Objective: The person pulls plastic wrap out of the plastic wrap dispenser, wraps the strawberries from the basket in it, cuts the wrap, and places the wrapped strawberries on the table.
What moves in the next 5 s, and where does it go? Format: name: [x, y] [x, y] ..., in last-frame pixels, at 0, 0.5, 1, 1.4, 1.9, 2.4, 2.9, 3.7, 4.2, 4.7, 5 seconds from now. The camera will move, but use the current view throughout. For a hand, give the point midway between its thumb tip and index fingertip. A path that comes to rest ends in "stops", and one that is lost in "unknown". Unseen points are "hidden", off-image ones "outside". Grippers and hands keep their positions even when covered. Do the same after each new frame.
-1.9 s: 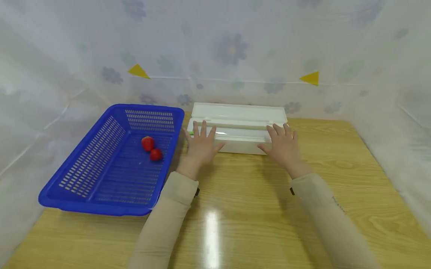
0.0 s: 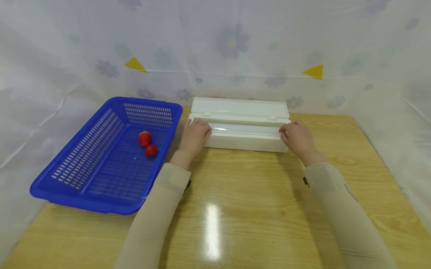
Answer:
clear plastic wrap sheet: [242, 131] [243, 130] [243, 127] [243, 126] [242, 125] [243, 124] [243, 122] [243, 120] [244, 117] stops
left hand: [213, 130] [212, 125] [209, 120] [207, 118] [204, 117] [204, 114] [203, 112] [203, 106] [203, 101] stops
right hand: [283, 133] [284, 129] [284, 126] [285, 123] [285, 120] [287, 116] [287, 114] [289, 109] [288, 106] [288, 102] [288, 102]

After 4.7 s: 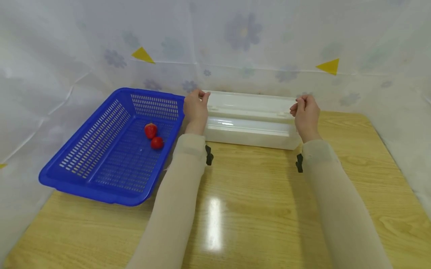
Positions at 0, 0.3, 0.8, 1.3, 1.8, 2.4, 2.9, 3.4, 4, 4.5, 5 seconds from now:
left hand: [209, 94] [210, 93] [209, 92] [209, 91] [209, 90] [209, 90] [208, 88] [207, 87] [205, 86] [206, 88] [206, 91]
right hand: [299, 99] [300, 99] [302, 96] [302, 97] [304, 95] [306, 93] [309, 94] [313, 93] [316, 91] [321, 96] [328, 100]

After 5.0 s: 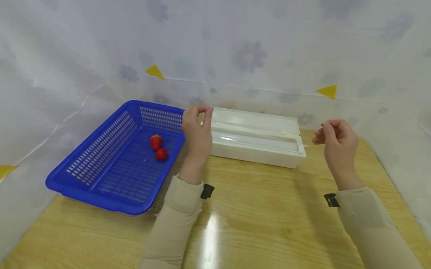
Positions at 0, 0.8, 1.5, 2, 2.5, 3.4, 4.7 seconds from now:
clear plastic wrap sheet: [260, 131] [258, 143] [254, 159] [251, 173] [249, 181] [247, 181] [247, 185]
left hand: [212, 109] [206, 127] [199, 165] [200, 192] [202, 203] [199, 209] [190, 211]
right hand: [325, 124] [332, 145] [334, 184] [317, 208] [299, 218] [293, 223] [293, 224]

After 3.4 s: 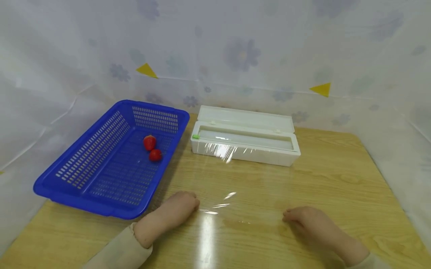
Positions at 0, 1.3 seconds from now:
left hand: [195, 211] [185, 214]

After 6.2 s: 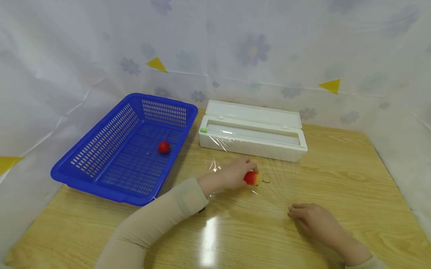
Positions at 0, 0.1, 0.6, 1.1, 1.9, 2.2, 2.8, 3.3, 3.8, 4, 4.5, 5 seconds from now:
clear plastic wrap sheet: [251, 180] [251, 180] [252, 178] [252, 176] [251, 171] [251, 170] stops
red strawberry with yellowish top: [253, 178] [252, 180] [249, 186] [248, 185] [250, 184] [249, 184] [248, 186] stops
left hand: [256, 181] [256, 182] [250, 186] [250, 186] [256, 191] [254, 186] [251, 188] [249, 186] [248, 187] [247, 187] [247, 183] [245, 181]
right hand: [293, 216] [293, 216] [294, 216] [292, 212] [292, 202] [292, 201] [297, 189] [254, 190] stops

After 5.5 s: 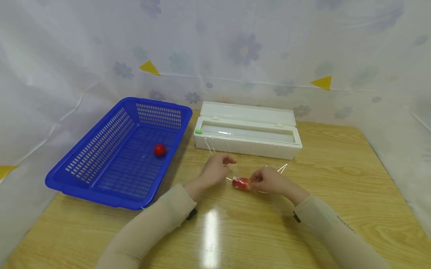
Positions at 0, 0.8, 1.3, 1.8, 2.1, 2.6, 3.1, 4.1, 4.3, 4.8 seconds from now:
red strawberry with yellowish top: [242, 183] [242, 182] [243, 181] [243, 180] [243, 181] [242, 180] [245, 177] stops
left hand: [237, 170] [239, 182] [240, 182] [239, 181] [238, 182] [237, 180] [241, 179] [242, 176] stops
right hand: [251, 187] [251, 186] [252, 182] [251, 183] [250, 183] [248, 181] [248, 179] [252, 179] [252, 178] [249, 176]

